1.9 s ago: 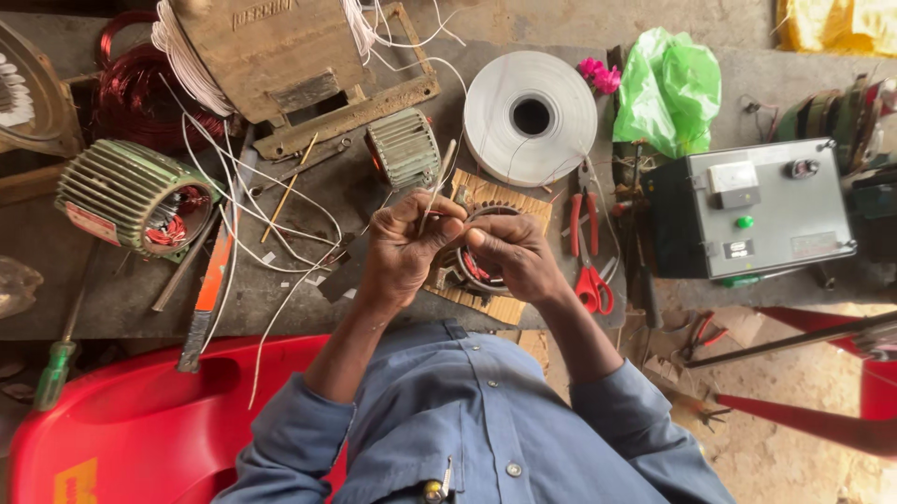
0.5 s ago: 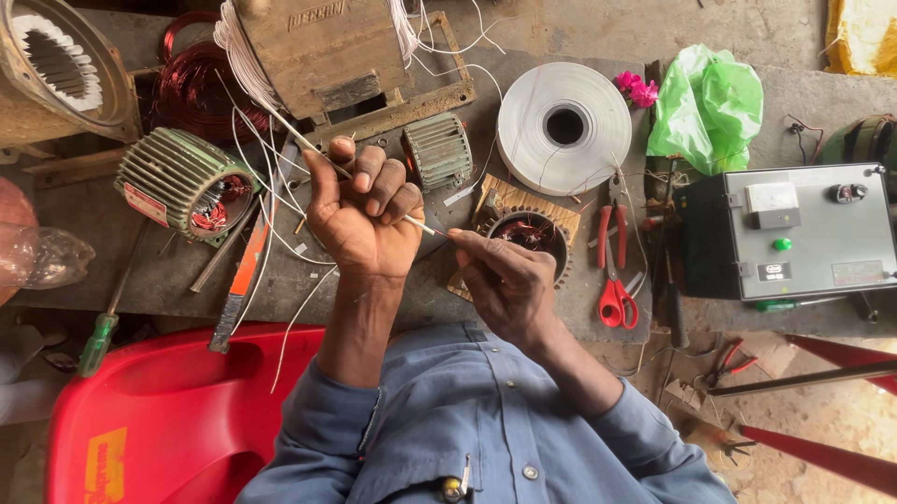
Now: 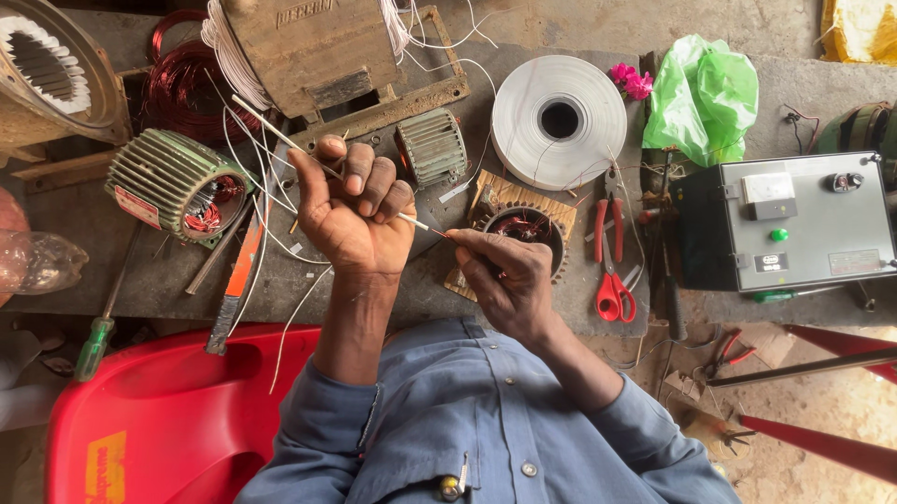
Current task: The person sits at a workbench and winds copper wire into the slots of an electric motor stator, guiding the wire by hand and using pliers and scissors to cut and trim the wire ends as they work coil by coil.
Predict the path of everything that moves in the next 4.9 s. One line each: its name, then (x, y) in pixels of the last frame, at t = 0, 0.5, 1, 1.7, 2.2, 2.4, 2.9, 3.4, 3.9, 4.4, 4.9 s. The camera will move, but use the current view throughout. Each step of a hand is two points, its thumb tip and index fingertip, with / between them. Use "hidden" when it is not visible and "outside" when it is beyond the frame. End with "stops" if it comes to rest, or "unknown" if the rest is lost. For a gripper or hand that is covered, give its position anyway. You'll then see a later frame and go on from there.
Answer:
short white insulation sleeve: (331, 168) (331, 171) (333, 171) (335, 172) (362, 157) (338, 197) (328, 211) (335, 217) (363, 247) (371, 253) (428, 257)
left hand: (289, 153)/(335, 156) (288, 158)/(341, 160) (289, 159)/(344, 162) (293, 162)/(350, 165) (438, 199)/(447, 192) (432, 216)/(428, 205) (427, 215)/(425, 207) (442, 226)/(435, 216) (454, 264)/(440, 249) (452, 266)/(440, 255) (478, 269)/(472, 261)
right hand: (463, 251)/(451, 232) (463, 251)/(451, 234) (464, 250)/(452, 233) (463, 251)/(451, 240) (475, 244)/(460, 236) (476, 241)/(464, 217) (475, 243)/(462, 221) (478, 254)/(472, 241) (462, 280)/(452, 270) (451, 282)/(444, 273) (456, 284)/(456, 266)

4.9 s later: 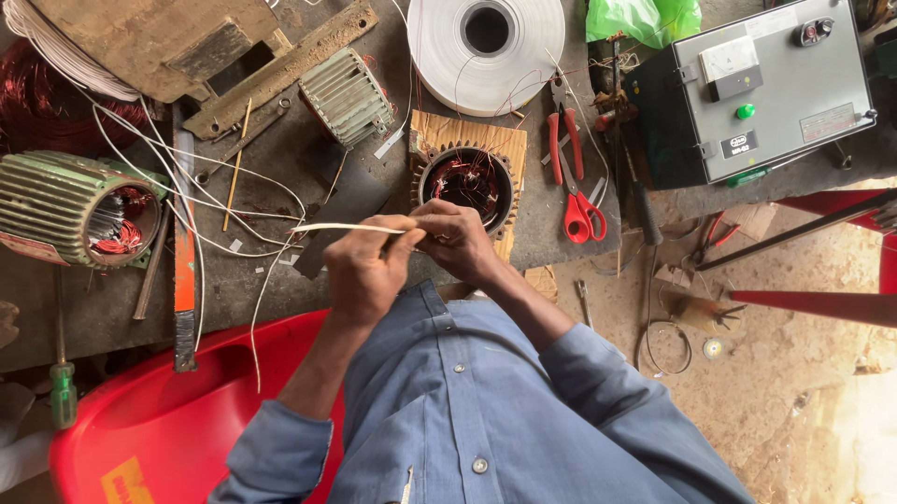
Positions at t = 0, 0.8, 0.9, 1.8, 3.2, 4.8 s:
short white insulation sleeve: (357, 227) (360, 202) (363, 185) (445, 206) (481, 249) (484, 248)
left hand: (418, 226)/(408, 220) (404, 209)/(402, 203) (405, 214)/(406, 212) (443, 211)/(436, 203) (444, 240)/(445, 226) (413, 303)/(423, 320)
right hand: (407, 243)/(401, 224) (400, 218)/(395, 191) (407, 214)/(405, 191) (442, 172)/(448, 163) (649, 325)/(641, 320) (681, 346)/(686, 335)

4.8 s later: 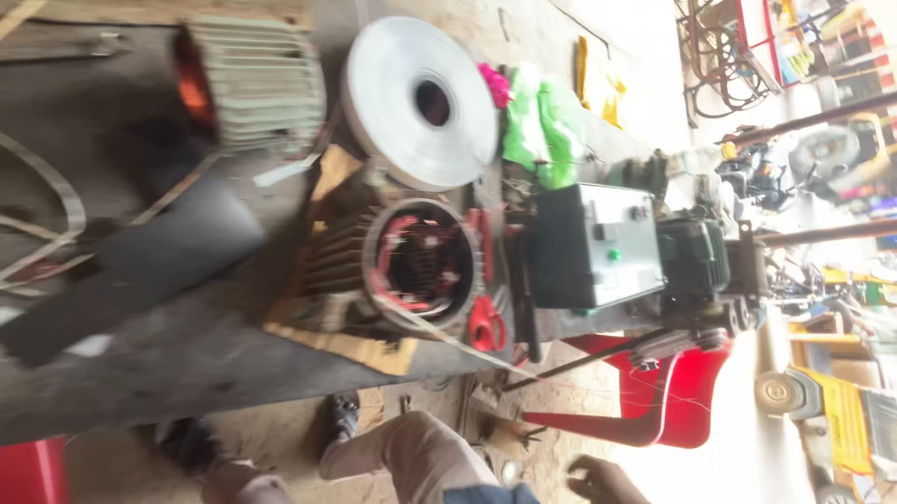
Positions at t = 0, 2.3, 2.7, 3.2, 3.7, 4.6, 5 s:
finned motor stator with copper windings: (392, 263) (392, 263) (392, 263) (416, 330) (373, 302) (412, 300) (400, 327)
left hand: (219, 424)/(227, 454) (223, 341)/(182, 337) (397, 178)/(370, 170) (490, 252)/(443, 262) (407, 242)/(365, 224) (375, 289)/(351, 274) (361, 324)/(359, 276)

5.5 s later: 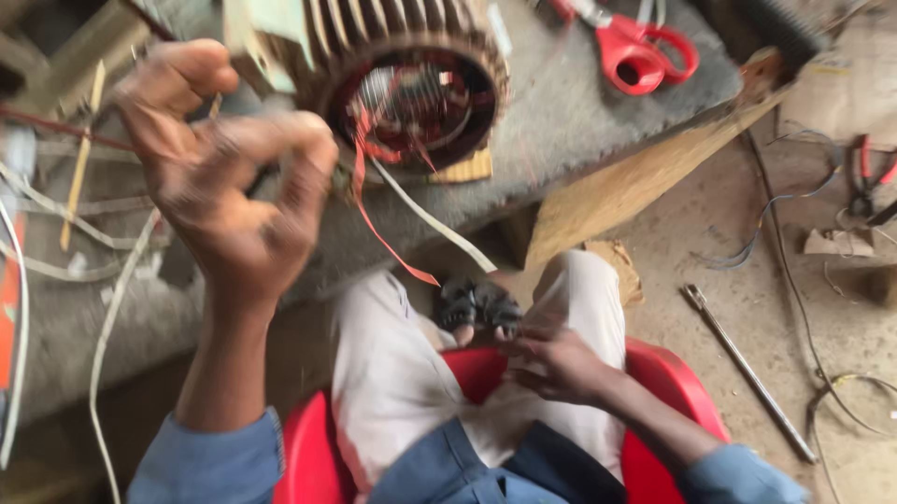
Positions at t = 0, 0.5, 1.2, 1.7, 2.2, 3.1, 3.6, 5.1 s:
long white insulation sleeve: hidden hidden hidden hidden outside (563, 280) (469, 301) (438, 319)
left hand: (318, 140)/(293, 126) (193, 196)/(210, 184) (319, 426)/(317, 415) (381, 443)/(386, 407) (397, 435)/(409, 419) (332, 313)/(398, 293) (386, 300)/(347, 217) (372, 171)/(390, 176)
right hand: (514, 380)/(506, 356) (519, 361)/(511, 339) (669, 157)/(674, 159) outside outside (595, 445)/(599, 422) (423, 267)/(439, 262) (385, 283)/(393, 257)

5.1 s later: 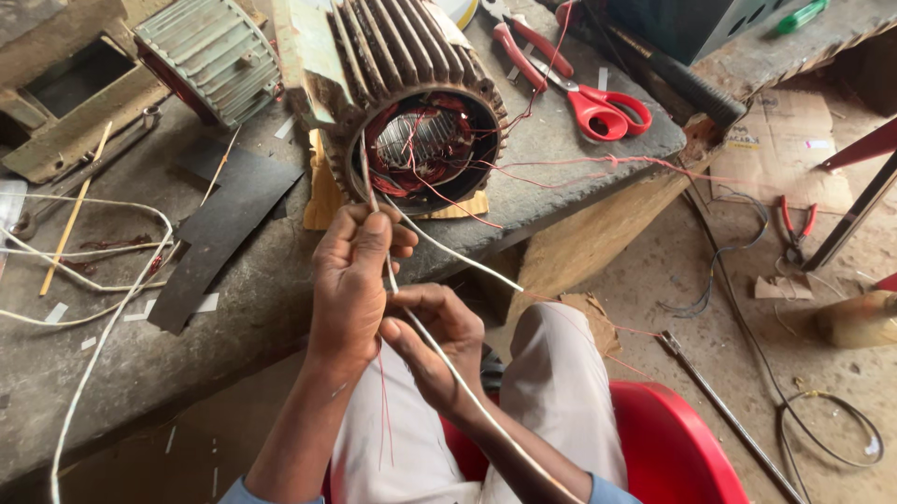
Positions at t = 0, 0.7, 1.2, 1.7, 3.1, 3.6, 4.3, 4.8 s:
long white insulation sleeve: (442, 357) (478, 340) (512, 315) (523, 345) hidden hidden (215, 288) (196, 316)
red-handled scissors: (594, 105) (594, 105) (594, 105) (594, 105) (594, 105) (575, 91) (767, 336) (377, 387)
left hand: (379, 215)/(394, 221) (400, 211)/(364, 206) (361, 224)/(379, 192) (368, 238)/(405, 198) unknown
right hand: (389, 323)/(395, 299) (419, 268)/(415, 255) (439, 234)/(432, 212) (461, 273)/(465, 264) (608, 129)/(610, 98) (566, 107)/(564, 90) (691, 298)/(719, 268) (379, 441)/(381, 408)

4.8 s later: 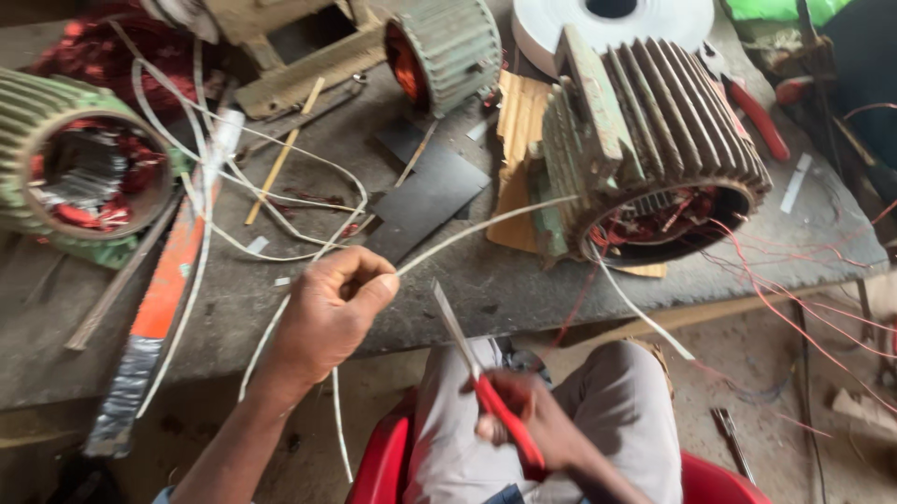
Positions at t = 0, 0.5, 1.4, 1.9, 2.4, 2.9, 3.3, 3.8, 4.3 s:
long white insulation sleeve: (371, 283) (360, 279) (352, 407) (410, 501) outside outside outside (437, 494) (514, 482)
red-handled scissors: (486, 388) (470, 360) (443, 224) stops
left hand: (390, 282)/(391, 286) (393, 271)/(396, 271) (351, 353)/(353, 339) (405, 444)/(410, 433) (455, 452)/(463, 443) (459, 453)/(468, 445) (469, 429)/(470, 417) (498, 369)/(497, 361) (515, 381)/(512, 373)
right hand: (479, 439)/(475, 403) (454, 397)/(454, 358) (461, 278)/(465, 253) (499, 422)/(481, 408) (492, 430)/(488, 420) (489, 428)/(487, 419) (520, 368)/(506, 362) (535, 323)/(520, 307) (541, 277)/(517, 285)

